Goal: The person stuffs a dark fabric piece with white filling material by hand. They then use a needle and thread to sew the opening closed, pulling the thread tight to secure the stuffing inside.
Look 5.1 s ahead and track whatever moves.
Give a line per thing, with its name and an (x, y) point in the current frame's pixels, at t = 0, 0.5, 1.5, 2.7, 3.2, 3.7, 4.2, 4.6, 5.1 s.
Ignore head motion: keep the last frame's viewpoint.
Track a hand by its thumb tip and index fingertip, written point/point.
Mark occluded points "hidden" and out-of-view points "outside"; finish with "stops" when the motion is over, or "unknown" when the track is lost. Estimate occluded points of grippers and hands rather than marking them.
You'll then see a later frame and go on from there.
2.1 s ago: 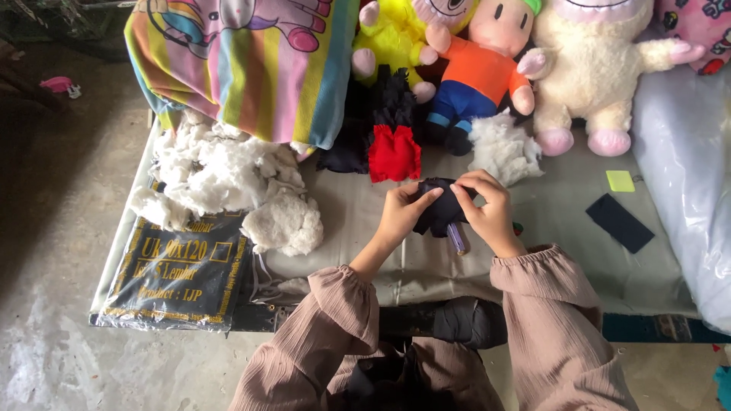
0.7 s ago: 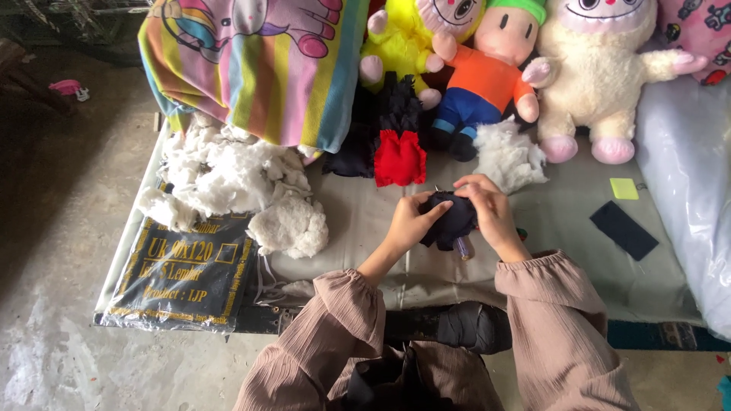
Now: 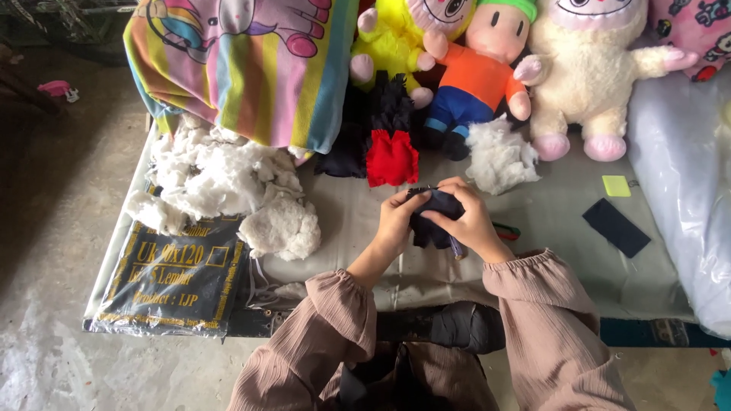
dark navy stuffed fabric pouch: (435, 215) (434, 213) (433, 214) (435, 217) (433, 208) (437, 216) (440, 215) (439, 217) (437, 229)
left hand: (430, 193)/(427, 199) (430, 190)/(427, 195) (437, 199)/(432, 198) (438, 199)/(432, 190) (453, 210)/(440, 200) (458, 214)/(440, 220) (459, 218)/(443, 222) (456, 217)/(444, 209) (446, 214)/(440, 205)
right hand: (423, 213)/(434, 196) (422, 209)/(440, 195) (427, 209)/(443, 205) (435, 204)/(442, 198) (449, 196)/(452, 202) (453, 200)/(450, 214) (468, 196)/(447, 208) (472, 200)/(442, 204) (448, 200)/(430, 196)

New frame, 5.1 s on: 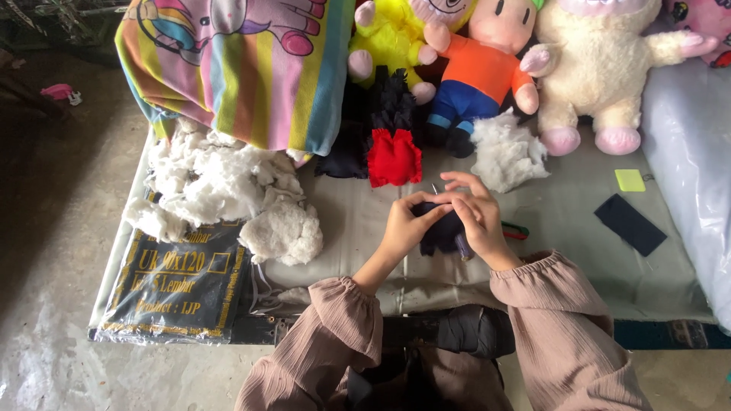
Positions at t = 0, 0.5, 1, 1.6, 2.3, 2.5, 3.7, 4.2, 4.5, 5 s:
dark navy stuffed fabric pouch: (441, 227) (442, 208) (441, 210) (438, 209) (442, 209) (441, 210) (444, 205) stops
left hand: (450, 212)/(444, 202) (442, 197)/(438, 185) (440, 201)/(435, 193) (439, 194)/(439, 182) (440, 199)/(445, 197) (438, 200)/(444, 192) (433, 193)/(439, 189) (431, 193)/(434, 177) (437, 195)/(437, 169) (441, 197)/(435, 186)
right hand: (452, 198)/(433, 193) (448, 198)/(450, 184) (452, 193)/(449, 189) (448, 193)/(451, 191) (447, 195)/(448, 189) (446, 198)/(448, 195) (434, 215)/(441, 187) (434, 210)/(442, 197) (448, 194)/(447, 190) (450, 191)/(454, 189)

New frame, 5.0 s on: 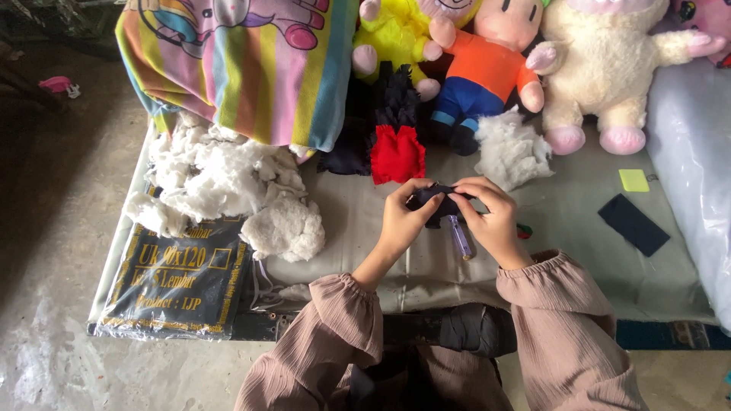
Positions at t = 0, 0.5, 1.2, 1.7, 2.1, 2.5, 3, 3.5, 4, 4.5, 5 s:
right hand: (451, 191)/(455, 190) (451, 197)/(459, 196) (433, 221)/(446, 189) (433, 217)/(450, 210) (437, 215)/(446, 196) (435, 216)/(442, 190) (437, 217)/(435, 197) (440, 213)/(456, 183) (440, 208)/(455, 181) stops

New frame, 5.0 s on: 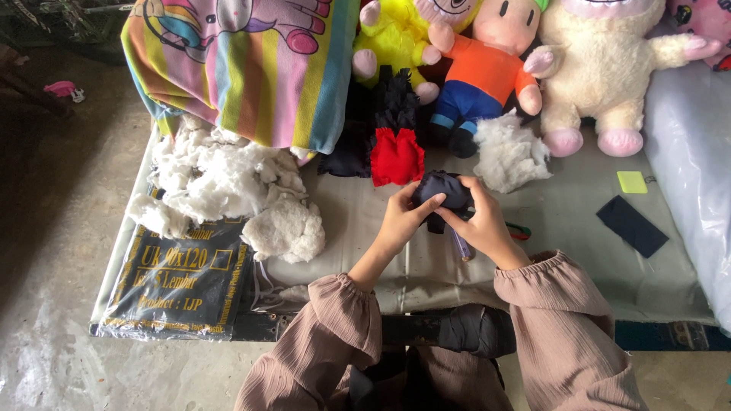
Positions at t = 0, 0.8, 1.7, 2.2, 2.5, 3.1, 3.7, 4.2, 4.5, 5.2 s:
dark navy stuffed fabric pouch: (442, 193) (443, 193) (442, 194) (443, 200) (444, 202) (436, 202) (436, 203) (434, 217) (435, 212) (432, 210)
left hand: (445, 197)/(436, 187) (444, 197)/(437, 189) (445, 198)/(438, 189) (444, 200)/(437, 194) (444, 202)/(436, 199) (434, 192)/(431, 185) (433, 193)/(436, 185) (440, 197)/(440, 192) (437, 194)/(436, 190) (430, 187)/(428, 184)
right hand: (438, 206)/(451, 180) (438, 207)/(451, 181) (439, 207)/(451, 182) (435, 209)/(443, 184) (435, 210)/(439, 191) (442, 200)/(447, 186) (437, 208)/(444, 191) (436, 208)/(443, 208) (435, 208)/(441, 204) (435, 206)/(434, 197)

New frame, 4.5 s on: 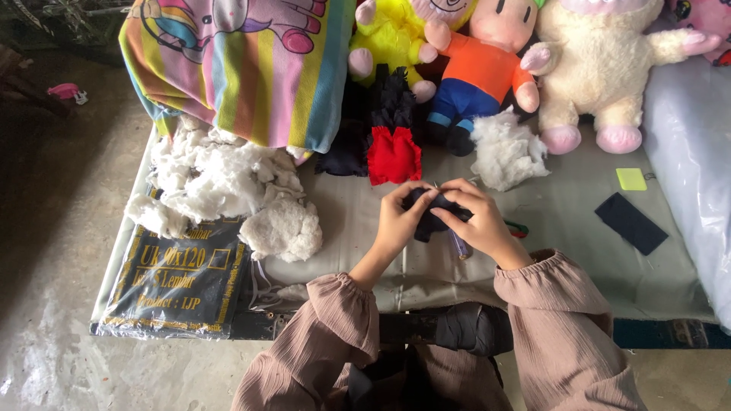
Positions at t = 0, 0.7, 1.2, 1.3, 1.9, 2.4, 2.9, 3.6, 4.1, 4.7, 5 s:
right hand: (434, 208)/(440, 204) (435, 206)/(433, 197) (455, 193)/(455, 195) (438, 212)/(445, 198) (433, 217)/(442, 203) (439, 218)/(444, 205) (433, 214)/(430, 197) (438, 204)/(444, 189) (448, 199)/(457, 199) (442, 200)/(449, 182) (451, 193)/(454, 190)

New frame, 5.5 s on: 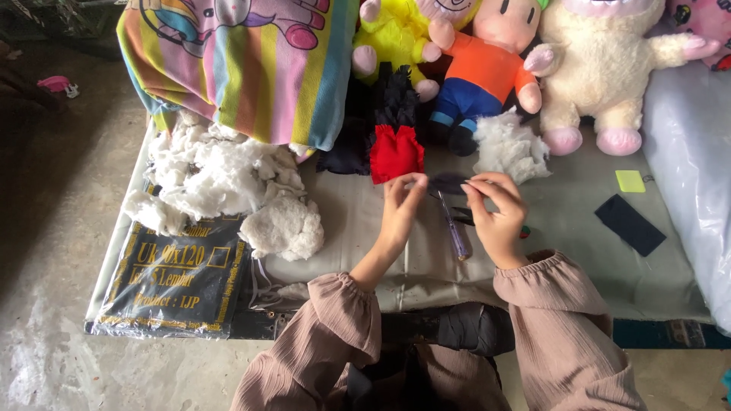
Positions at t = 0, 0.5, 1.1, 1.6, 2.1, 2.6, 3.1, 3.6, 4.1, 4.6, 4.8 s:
dark navy stuffed fabric pouch: (449, 185) (449, 173) (455, 178) (447, 183) (438, 195) (440, 198) (447, 185) (440, 180) (441, 190) (442, 195) (443, 197)
left hand: (426, 180)/(424, 179) (446, 201)/(423, 165) (444, 197)/(436, 194) (441, 188)/(434, 193) (442, 194)/(433, 197) (438, 190)/(435, 188) (449, 201)/(439, 190) (440, 187)/(422, 175) (446, 193)/(433, 195) stops
right hand: (465, 183)/(466, 183) (464, 181)/(480, 157) (450, 198)/(460, 191) (452, 198)/(457, 196) (443, 207)/(448, 209) (450, 197)/(449, 204) (462, 185)/(462, 180) (442, 195)/(445, 189) (447, 199)/(456, 216) (448, 192)/(450, 201) (448, 191)/(452, 202)

